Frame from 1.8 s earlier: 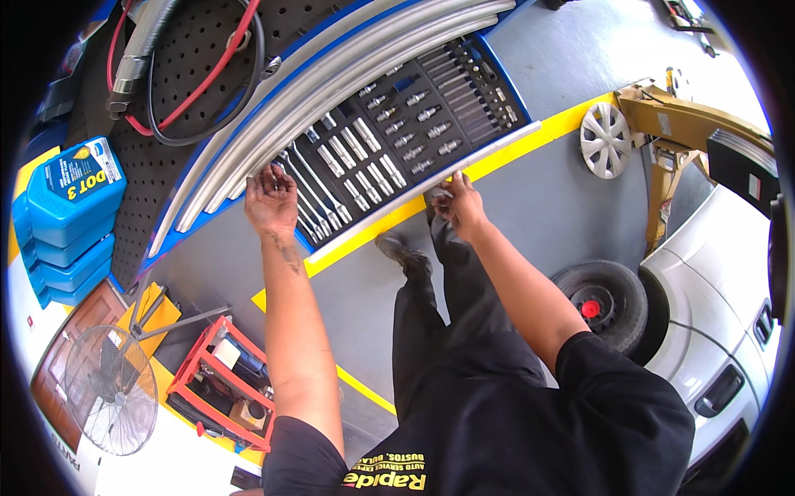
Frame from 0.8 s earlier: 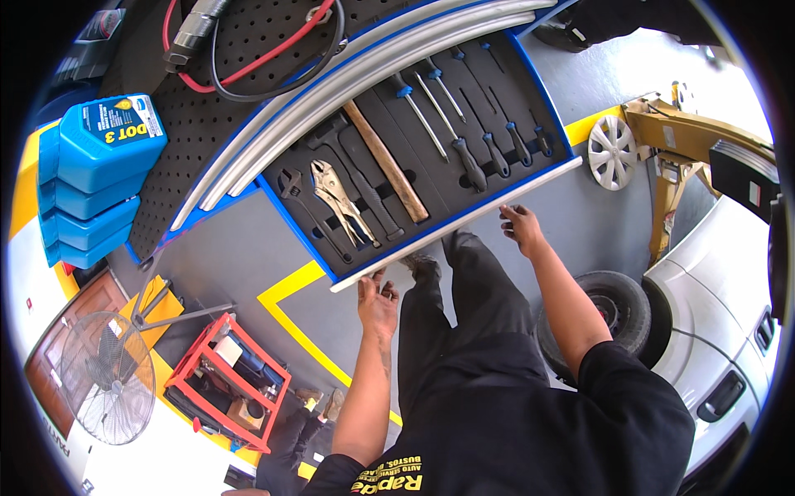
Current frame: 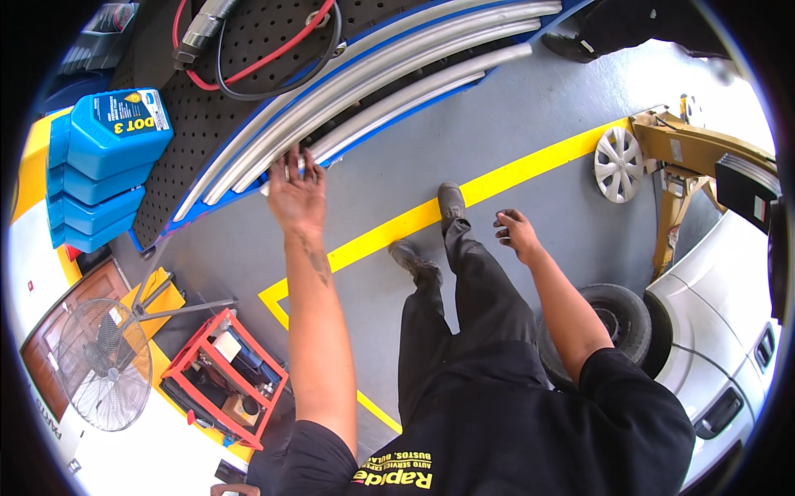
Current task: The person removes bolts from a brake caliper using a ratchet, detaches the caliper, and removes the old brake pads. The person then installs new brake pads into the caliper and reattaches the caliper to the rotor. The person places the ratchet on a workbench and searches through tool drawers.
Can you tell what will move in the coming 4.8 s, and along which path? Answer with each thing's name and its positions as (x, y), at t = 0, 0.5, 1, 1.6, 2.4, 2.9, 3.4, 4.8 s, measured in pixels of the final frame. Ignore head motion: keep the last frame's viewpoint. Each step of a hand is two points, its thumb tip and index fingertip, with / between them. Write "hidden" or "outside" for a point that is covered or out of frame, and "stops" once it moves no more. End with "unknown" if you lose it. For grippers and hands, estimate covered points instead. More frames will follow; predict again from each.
tool drawer with pliers and hex keys: (366, 87) (403, 128) (406, 173) (400, 112) hidden hidden hidden hidden
tool drawer with cardboard boxes: hidden hidden hidden hidden (395, 100) (411, 142) (409, 164) (354, 210)
left hand: (274, 167)/(293, 157) (316, 242)/(330, 230) (361, 303)/(384, 294) (304, 216)/(327, 209) (337, 138)/(344, 134) (376, 214)/(383, 212) (400, 246)/(405, 249) (342, 257)/(352, 251)
right hand: (500, 214)/(497, 217) (498, 211)/(495, 213) (491, 229)/(488, 234) (496, 221)/(493, 225) (492, 204)/(490, 208) (482, 186)/(478, 191) (489, 204)/(487, 211) (421, 213)/(418, 215)

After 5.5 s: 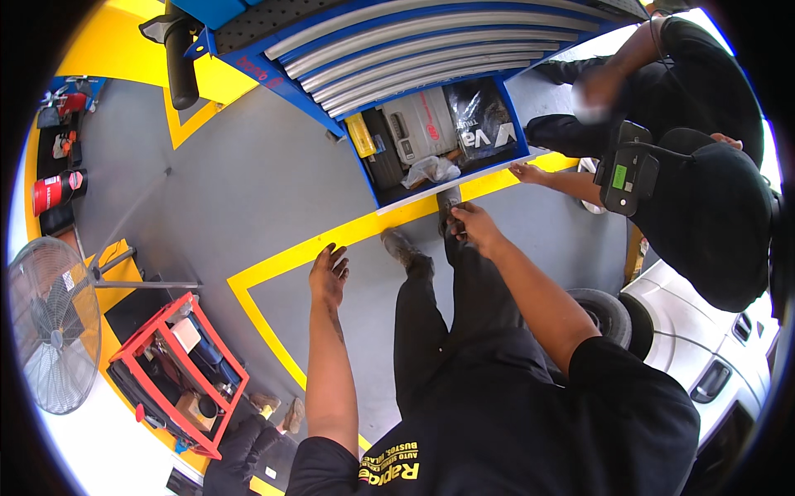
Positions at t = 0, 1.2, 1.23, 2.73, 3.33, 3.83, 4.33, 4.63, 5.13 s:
tool drawer with wrench set: hidden (457, 22) (456, 22) (500, 94) (535, 55) hidden hidden hidden hidden
tool drawer with sockets and extension bars: hidden (437, 14) (437, 14) (437, 14) (463, 22) (472, 86) (483, 89) (477, 93) (482, 102)
left hand: (326, 250)/(335, 245) (344, 284)/(349, 276) (345, 283)/(350, 275) (352, 23)/(357, 28) (377, 17)/(399, 21) (401, 174)/(401, 170) (353, 64)/(355, 72) (363, 58)/(361, 66) (348, 72)/(348, 79)
right hand: (454, 208)/(450, 212) (498, 17)/(484, 24) (499, 19)/(486, 25) (592, 187)/(578, 198) (591, 96)/(577, 103) (636, 147)/(622, 149) (645, 167)/(633, 170) (646, 175)/(634, 174) (648, 179)/(627, 190)

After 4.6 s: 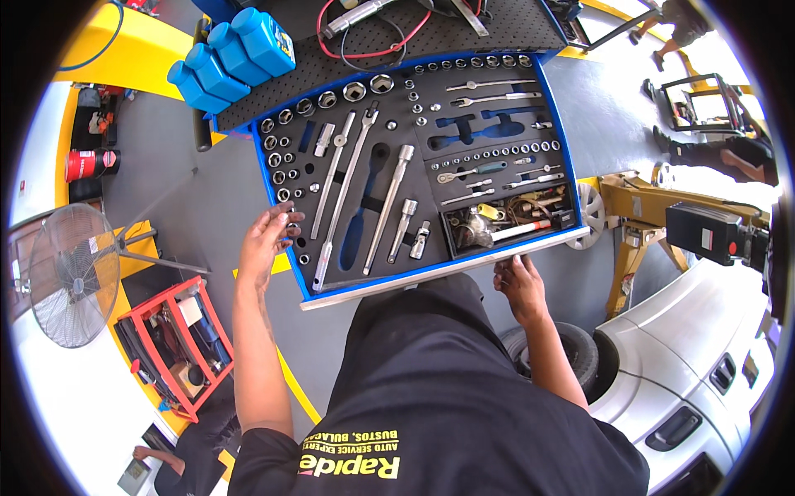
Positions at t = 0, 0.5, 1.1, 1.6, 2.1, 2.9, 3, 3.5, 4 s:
tool drawer with sockets and extension bars: (412, 171) (416, 178) (417, 179) (416, 181) (415, 162) (409, 104) stops
left hand: (284, 214)/(291, 206) (277, 222)/(284, 214) (267, 255)/(272, 244) (269, 270)/(273, 259) (268, 280)/(272, 269) (247, 246)/(255, 235) (244, 235)/(252, 224) (293, 202)/(302, 195) (319, 146)/(331, 137)
right hand: (516, 257)/(507, 254) (522, 259)/(504, 265) (515, 251)/(499, 257) (514, 247)/(498, 249) (512, 219)/(495, 223) (467, 168)/(454, 172) (461, 182)/(450, 185) (496, 237)/(488, 234) (548, 236)/(539, 233)

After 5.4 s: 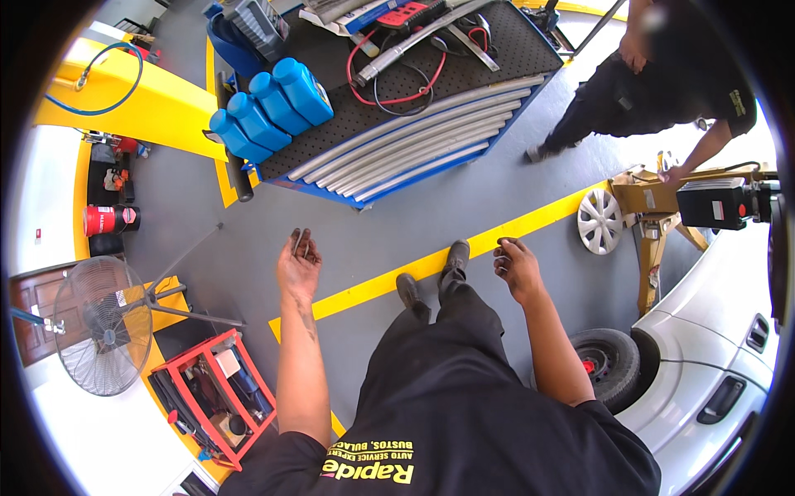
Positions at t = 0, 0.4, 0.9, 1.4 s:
left hand: (291, 237)/(299, 230) (349, 234)/(354, 228) (353, 191)/(358, 193) (442, 301)/(444, 302)
right hand: (505, 242)/(499, 242) (508, 233)/(502, 233) (522, 266)/(517, 265) (488, 415)/(488, 406)

